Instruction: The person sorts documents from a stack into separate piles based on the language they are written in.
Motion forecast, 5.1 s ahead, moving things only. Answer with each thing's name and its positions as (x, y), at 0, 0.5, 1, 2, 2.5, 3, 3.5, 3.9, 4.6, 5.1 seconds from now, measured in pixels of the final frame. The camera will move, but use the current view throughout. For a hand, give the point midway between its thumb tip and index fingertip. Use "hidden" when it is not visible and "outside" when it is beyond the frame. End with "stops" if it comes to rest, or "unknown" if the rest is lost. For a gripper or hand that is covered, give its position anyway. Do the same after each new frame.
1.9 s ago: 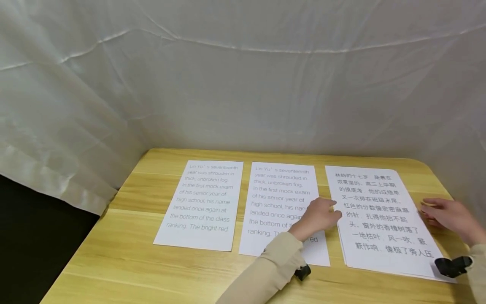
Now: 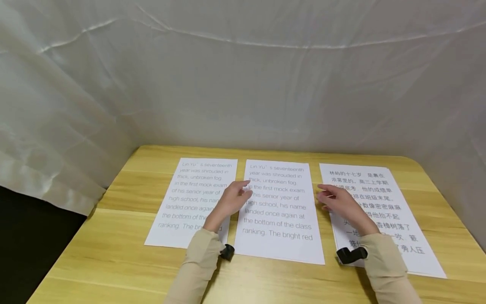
white sheet with English text: (279, 207) (279, 207) (279, 207) (281, 200) (283, 195) (277, 198) (254, 200) (230, 201) (198, 198) (193, 199)
left hand: (252, 186) (249, 193) (246, 197) (247, 186) (245, 180) (240, 181) (219, 184) (197, 187) (169, 184) (164, 185)
right hand: (318, 191) (315, 196) (313, 199) (319, 191) (323, 187) (317, 191) (295, 189) (270, 190) (238, 189) (231, 187)

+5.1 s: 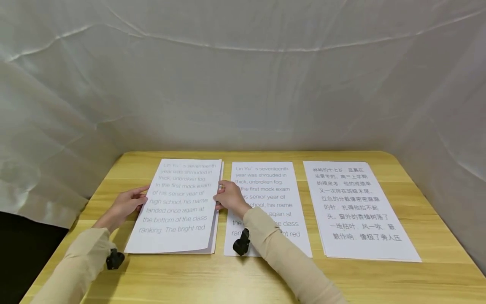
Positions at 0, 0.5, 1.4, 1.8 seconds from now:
right hand: (218, 189) (219, 192) (235, 182) unknown

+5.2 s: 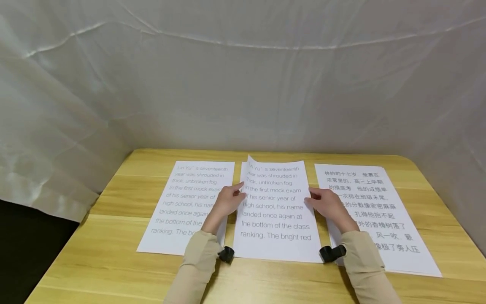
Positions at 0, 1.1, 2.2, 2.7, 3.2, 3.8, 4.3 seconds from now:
white sheet with English text: (276, 208) (278, 204) (272, 204) (271, 203) (243, 202) (221, 202) (210, 203)
left hand: (247, 188) (241, 186) (235, 187) (233, 188) (207, 190) (188, 190) (178, 190)
right hand: (308, 194) (316, 191) (312, 187) (310, 189) (282, 188) (258, 188) (247, 190)

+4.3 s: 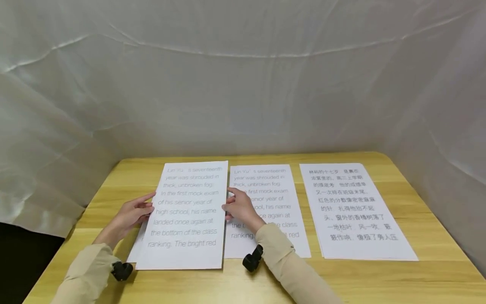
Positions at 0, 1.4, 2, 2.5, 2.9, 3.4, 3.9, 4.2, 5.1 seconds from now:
left hand: (157, 200) (152, 200) (151, 201) (155, 194) (179, 192) (215, 190) (233, 190) (234, 189) (234, 200)
right hand: (226, 197) (219, 195) (222, 198) (225, 195) (252, 189) (275, 187) (288, 188) (293, 188) (297, 194)

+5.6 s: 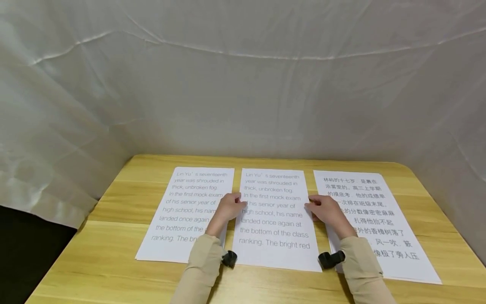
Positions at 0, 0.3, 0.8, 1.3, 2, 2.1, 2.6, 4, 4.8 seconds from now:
white sheet with English text: (275, 215) (274, 215) (272, 218) (275, 213) (282, 207) (281, 208) (281, 208) (208, 210) hidden
left hand: (245, 205) (245, 204) (246, 201) (245, 201) (245, 185) (245, 185) (242, 188) (178, 193) unknown
right hand: (309, 201) (308, 200) (307, 201) (310, 200) (320, 192) (321, 192) (319, 193) (245, 192) unknown

